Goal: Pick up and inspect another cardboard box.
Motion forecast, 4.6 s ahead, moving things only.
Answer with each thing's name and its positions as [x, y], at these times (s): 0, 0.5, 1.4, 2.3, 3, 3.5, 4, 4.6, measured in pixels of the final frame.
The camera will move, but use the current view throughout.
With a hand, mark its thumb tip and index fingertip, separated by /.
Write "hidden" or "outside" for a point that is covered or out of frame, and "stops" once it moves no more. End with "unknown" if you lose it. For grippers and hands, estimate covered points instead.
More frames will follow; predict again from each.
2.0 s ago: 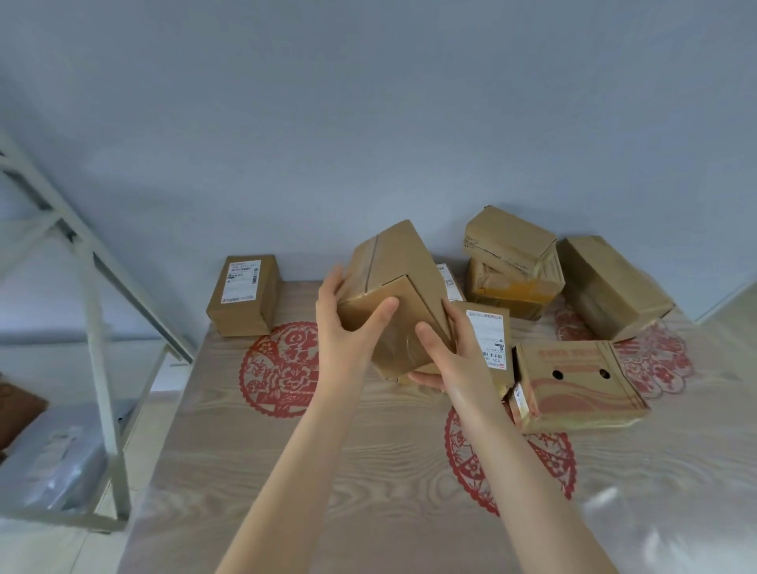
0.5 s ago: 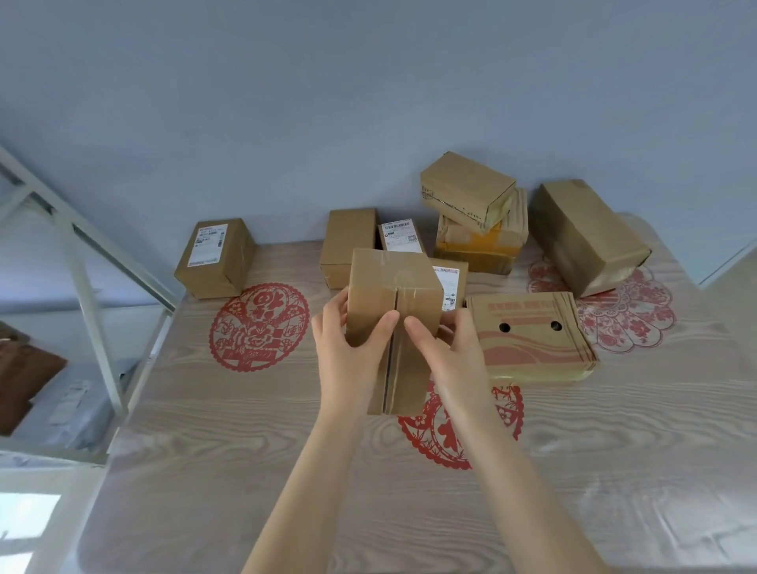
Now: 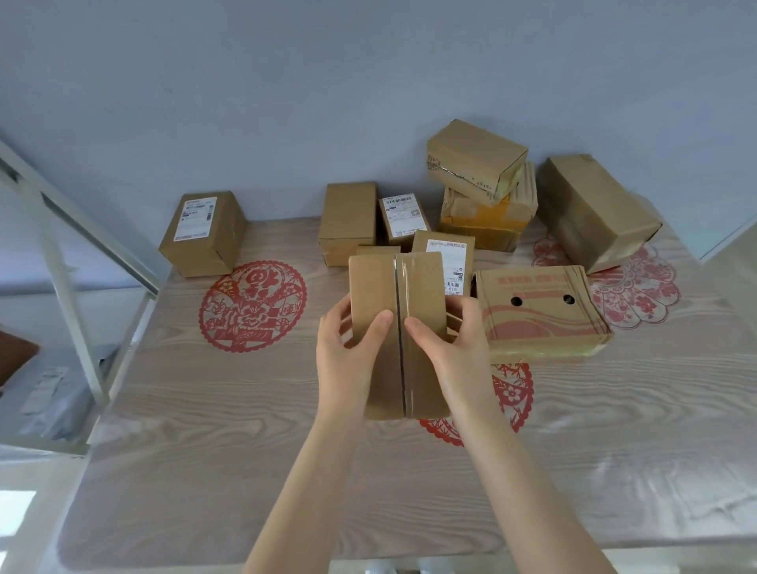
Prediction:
taped brown cardboard box with white shipping label: [399, 333] [388, 355] [390, 358] [377, 362] [376, 370] [384, 373] [377, 375] [385, 374]
left hand: [387, 313]/[358, 290] [395, 354]/[353, 312] [389, 383]/[363, 343] [383, 388]/[355, 338] [380, 392]/[351, 341] [387, 394]/[348, 338] [386, 390]/[356, 347] [387, 394]/[356, 345]
right hand: [403, 318]/[435, 292] [397, 361]/[415, 322] [398, 368]/[409, 335] [378, 389]/[403, 338] [386, 407]/[407, 346] [397, 399]/[413, 347] [389, 404]/[412, 349] [393, 394]/[410, 342]

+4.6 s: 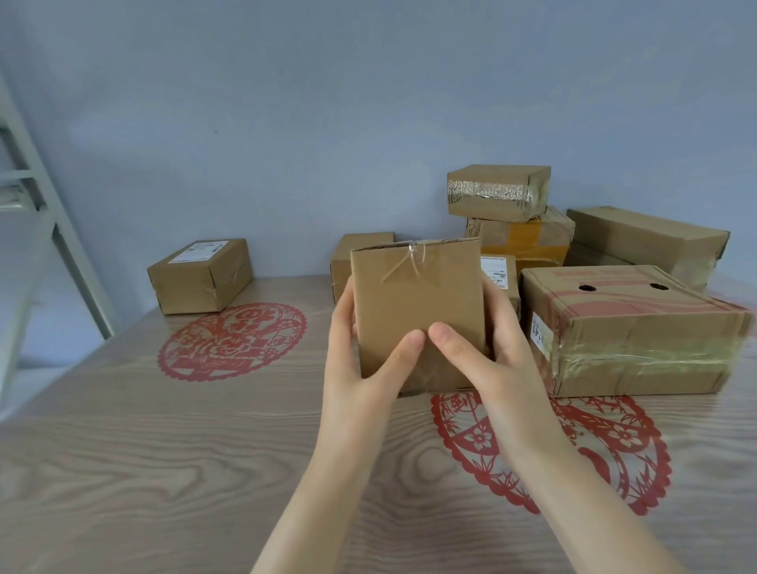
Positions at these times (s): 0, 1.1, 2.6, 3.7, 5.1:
taped brown cardboard box with white shipping label: [419, 312] [427, 280] [405, 323] [412, 289] [415, 319]
left hand: [423, 340]/[373, 278] [438, 336]/[376, 266] [400, 336]/[370, 296] [420, 341]/[371, 300] [411, 337]/[374, 287]
right hand: [434, 333]/[455, 262] [441, 328]/[460, 254] [416, 340]/[454, 253] [421, 339]/[439, 274] [424, 334]/[462, 253]

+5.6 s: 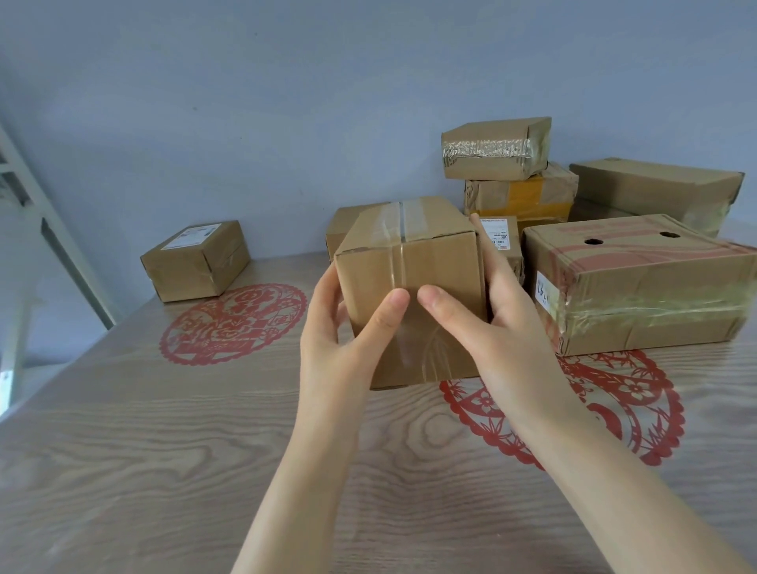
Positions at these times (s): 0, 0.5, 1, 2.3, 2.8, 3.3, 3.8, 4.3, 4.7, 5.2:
taped brown cardboard box with white shipping label: [412, 291] [411, 289] [407, 277] [418, 268] [414, 308] [416, 326] [424, 312] [429, 302] [418, 293] [423, 284]
left hand: [412, 297]/[373, 264] [410, 302]/[361, 256] [409, 297]/[358, 250] [413, 303]/[362, 238] [411, 292]/[363, 253] [408, 299]/[366, 263] [411, 316]/[372, 269] [427, 320]/[375, 253] [421, 321]/[373, 252] [407, 315]/[361, 255]
right hand: [423, 291]/[441, 234] [417, 302]/[431, 238] [415, 304]/[446, 221] [442, 292]/[476, 199] [433, 297]/[466, 205] [417, 296]/[450, 214] [422, 293]/[453, 231] [432, 291]/[446, 234] [428, 307]/[442, 230] [435, 291]/[473, 212]

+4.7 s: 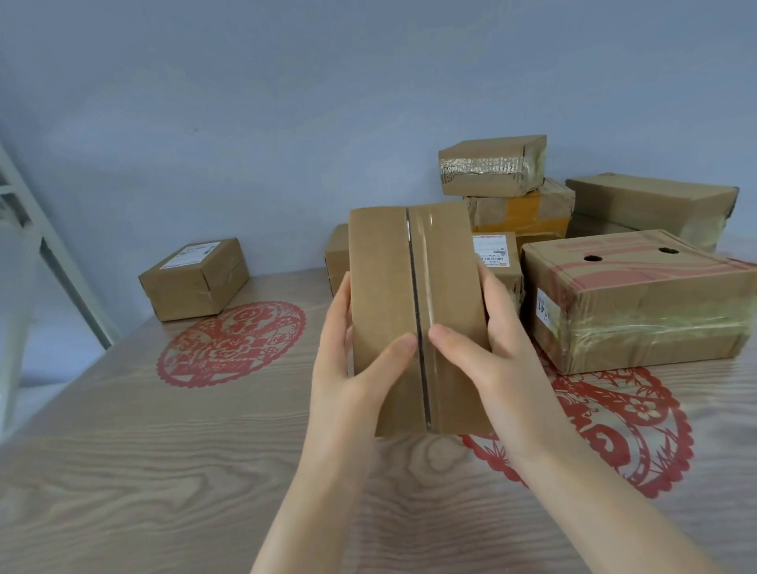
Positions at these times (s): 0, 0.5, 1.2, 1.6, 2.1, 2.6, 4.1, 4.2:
taped brown cardboard box with white shipping label: [419, 315] [423, 306] [424, 324] [422, 340] [415, 329] [429, 297] [425, 317] [436, 321]
left hand: [422, 344]/[372, 273] [407, 339]/[360, 277] [438, 341]/[369, 265] [427, 322]/[393, 292] [396, 324]/[385, 285] [412, 331]/[386, 274] [443, 339]/[385, 285] [442, 339]/[375, 274]
right hand: [428, 330]/[441, 253] [436, 314]/[472, 234] [434, 314]/[472, 230] [426, 312]/[479, 225] [425, 313]/[451, 243] [442, 306]/[458, 233] [436, 302]/[468, 224] [440, 302]/[459, 237]

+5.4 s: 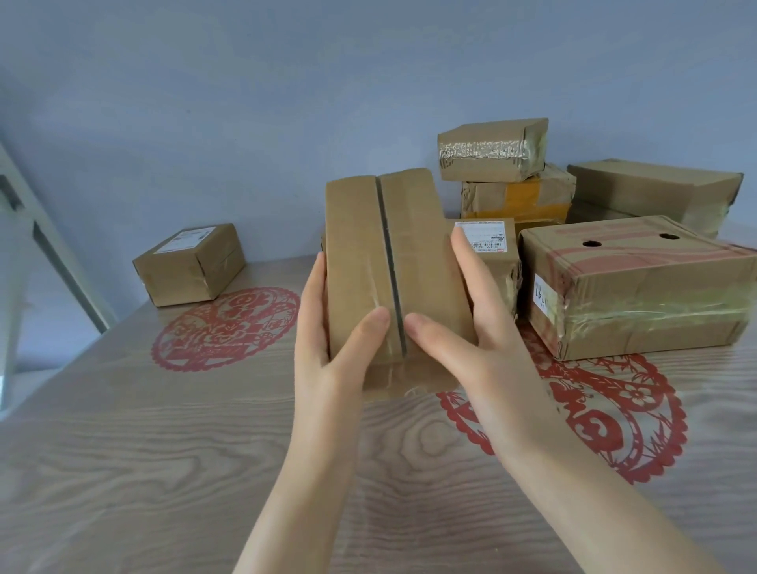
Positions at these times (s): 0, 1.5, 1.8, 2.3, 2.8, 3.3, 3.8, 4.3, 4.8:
taped brown cardboard box with white shipping label: [394, 282] [419, 329] [415, 327] [362, 289] [372, 299] [379, 263] [367, 273] [406, 305] [387, 289]
left hand: [390, 317]/[343, 242] [415, 327]/[368, 250] [421, 321]/[354, 254] [372, 305]/[256, 249] [378, 304]/[289, 256] [376, 305]/[324, 254] [398, 301]/[322, 255] [401, 304]/[329, 263] [377, 303]/[323, 262]
right hand: [410, 318]/[445, 223] [422, 309]/[446, 251] [418, 312]/[435, 260] [396, 323]/[419, 256] [400, 326]/[434, 290] [412, 312]/[426, 267] [405, 303]/[431, 251] [440, 267]/[459, 236] [421, 291]/[448, 238]

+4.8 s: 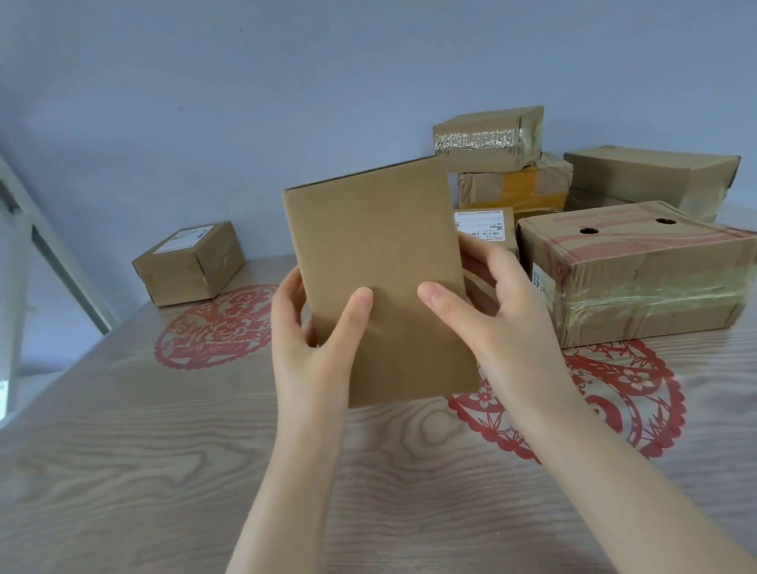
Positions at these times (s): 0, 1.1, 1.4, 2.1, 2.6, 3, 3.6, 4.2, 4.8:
taped brown cardboard box with white shipping label: [384, 281] [400, 248] [405, 254] [394, 276] [383, 260] [375, 255] [395, 283] [412, 276] [387, 255]
left hand: [375, 295]/[321, 256] [389, 299]/[339, 266] [405, 325]/[356, 263] [380, 305]/[345, 265] [379, 302]/[344, 259] [385, 282]/[344, 263] [381, 304]/[340, 267] [407, 321]/[359, 269] [378, 299]/[338, 261]
right hand: [418, 281]/[444, 228] [422, 291]/[433, 230] [425, 296]/[440, 238] [423, 288]/[444, 224] [417, 292]/[427, 236] [423, 293]/[433, 214] [418, 279]/[443, 229] [450, 262]/[451, 213] [421, 290]/[430, 245]

